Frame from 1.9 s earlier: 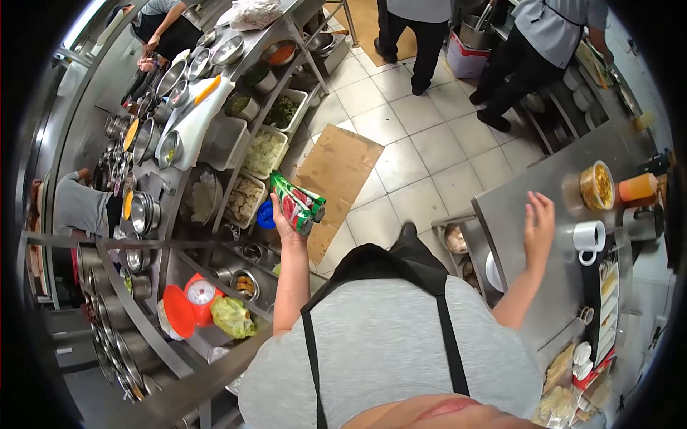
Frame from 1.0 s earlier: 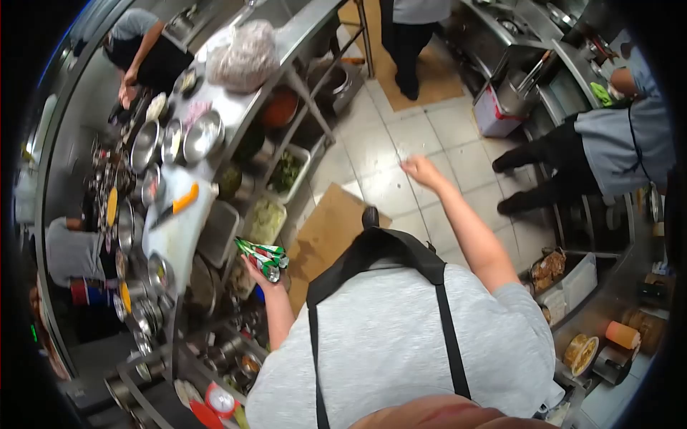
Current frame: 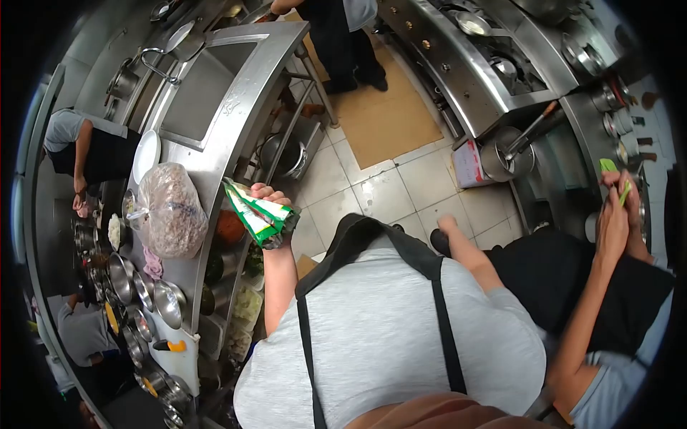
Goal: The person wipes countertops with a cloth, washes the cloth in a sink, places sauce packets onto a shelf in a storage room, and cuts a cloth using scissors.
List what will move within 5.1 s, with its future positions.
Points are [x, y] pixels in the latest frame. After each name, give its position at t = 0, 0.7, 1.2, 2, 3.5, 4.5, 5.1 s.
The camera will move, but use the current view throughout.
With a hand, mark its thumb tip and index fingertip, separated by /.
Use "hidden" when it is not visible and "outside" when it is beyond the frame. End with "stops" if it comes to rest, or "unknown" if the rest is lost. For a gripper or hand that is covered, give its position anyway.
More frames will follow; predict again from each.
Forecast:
green sauce packets: [261, 214] [251, 56] outside outside outside outside outside
left hand: [245, 193]/[253, 188] [248, 48]/[253, 43] outside outside outside outside outside
right hand: [435, 223]/[438, 224] [431, 136]/[433, 140] [425, 43]/[425, 47] outside outside outside outside

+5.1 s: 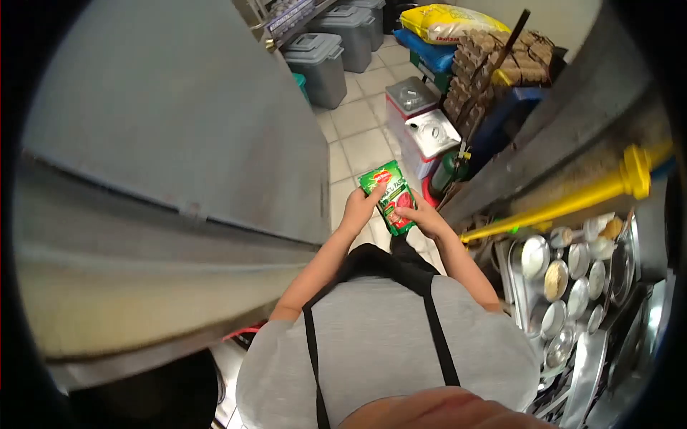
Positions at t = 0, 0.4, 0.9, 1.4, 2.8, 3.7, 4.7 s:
green sauce packets: [390, 196] [383, 85] [346, 16] [306, 7] [222, 7] [222, 7] hidden
gray door with metal handle: [188, 118] [188, 118] [188, 118] [171, 99] [288, 48] [235, 50] [208, 130]
left hand: [378, 179]/[380, 183] [342, 73]/[357, 83] [262, 13]/[257, 10] outside/[255, 10] outside/[312, 13] outside/[283, 8] [354, 181]/[356, 188]
right hand: [395, 206]/[393, 190] [393, 87]/[382, 90] [355, 16]/[347, 23] [313, 6]/[306, 12] [199, 16]/[196, 11] outside [321, 197]/[322, 195]

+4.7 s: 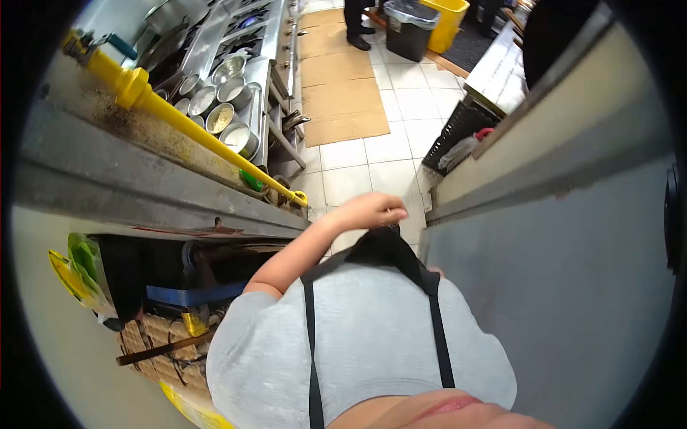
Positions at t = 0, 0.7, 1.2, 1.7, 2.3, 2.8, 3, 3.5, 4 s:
left hand: [403, 214]/[401, 213] [315, 65]/[314, 67] outside outside outside outside outside outside outside
right hand: [428, 261]/[426, 264] [412, 123]/[415, 131] [413, 79]/[415, 82] [344, 1]/[347, 3] outside outside outside outside outside

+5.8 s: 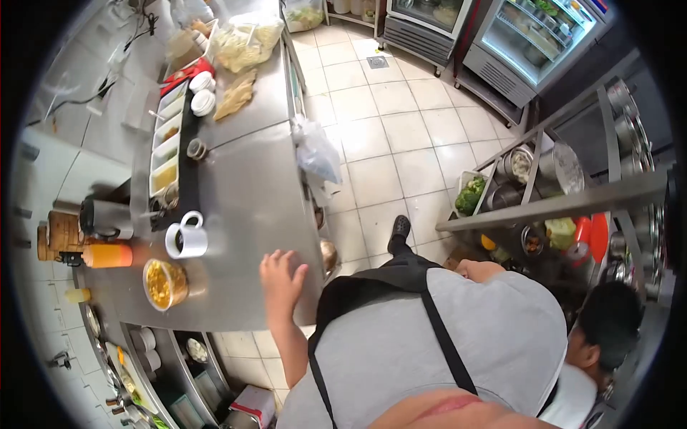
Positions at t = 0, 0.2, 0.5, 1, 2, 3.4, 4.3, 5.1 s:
left hand: [303, 265]/[290, 253] [306, 223]/[288, 220] [328, 137]/[312, 138] [352, 45]/[342, 47] [312, 37]/[313, 40] outside outside outside
right hand: [454, 266]/[457, 269] [449, 202]/[452, 203] [414, 122]/[415, 125] [457, 135]/[459, 136] [383, 5]/[385, 8] outside outside [349, 5]/[350, 7]

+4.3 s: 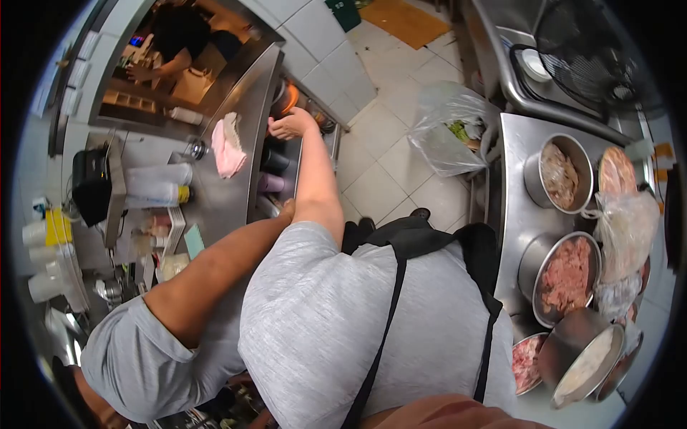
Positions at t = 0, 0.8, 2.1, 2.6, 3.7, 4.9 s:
pink cloth: [224, 153] [352, 93] [312, 163] hidden hidden hidden
beige cloth: [233, 132] [363, 88] [334, 130] [281, 219] [238, 297] [206, 358]
left hand: [290, 109]/[270, 117] [331, 107]/[338, 102] [313, 142]/[323, 141] [309, 237]/[304, 236] [271, 281]/[275, 285] [219, 335]/[220, 334]
right hand: [473, 242]/[471, 246] [416, 268]/[416, 270] [344, 120]/[339, 115] [262, 225]/[256, 222] [226, 300]/[221, 306] [218, 325]/[221, 325]

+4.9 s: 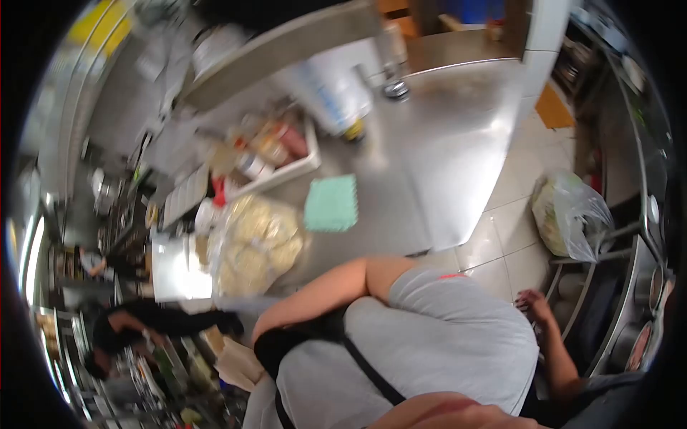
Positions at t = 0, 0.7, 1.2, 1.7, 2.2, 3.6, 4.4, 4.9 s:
pink cloth: hidden [235, 327] [275, 336] [293, 354] [296, 328] hidden hidden hidden
beige cloth: [238, 365] [270, 349] [290, 338] [319, 285] [330, 328] [328, 301] [331, 294] [327, 307]
white plastic drawer: hidden hidden hidden [309, 280] [319, 299] [313, 304] [313, 304] [320, 301]
left hand: [275, 340]/[271, 336] [232, 332]/[239, 333] [268, 334]/[268, 331] [286, 350]/[288, 353] [288, 323]/[285, 324] [318, 284]/[325, 279] [320, 275]/[326, 271] [312, 323]/[320, 320]
right hand: [311, 339]/[314, 339] [285, 318]/[281, 304] [271, 323]/[273, 323] [319, 270]/[315, 272] [330, 315]/[327, 317] [330, 297]/[333, 293] [334, 285]/[333, 285] [329, 297]/[333, 293]

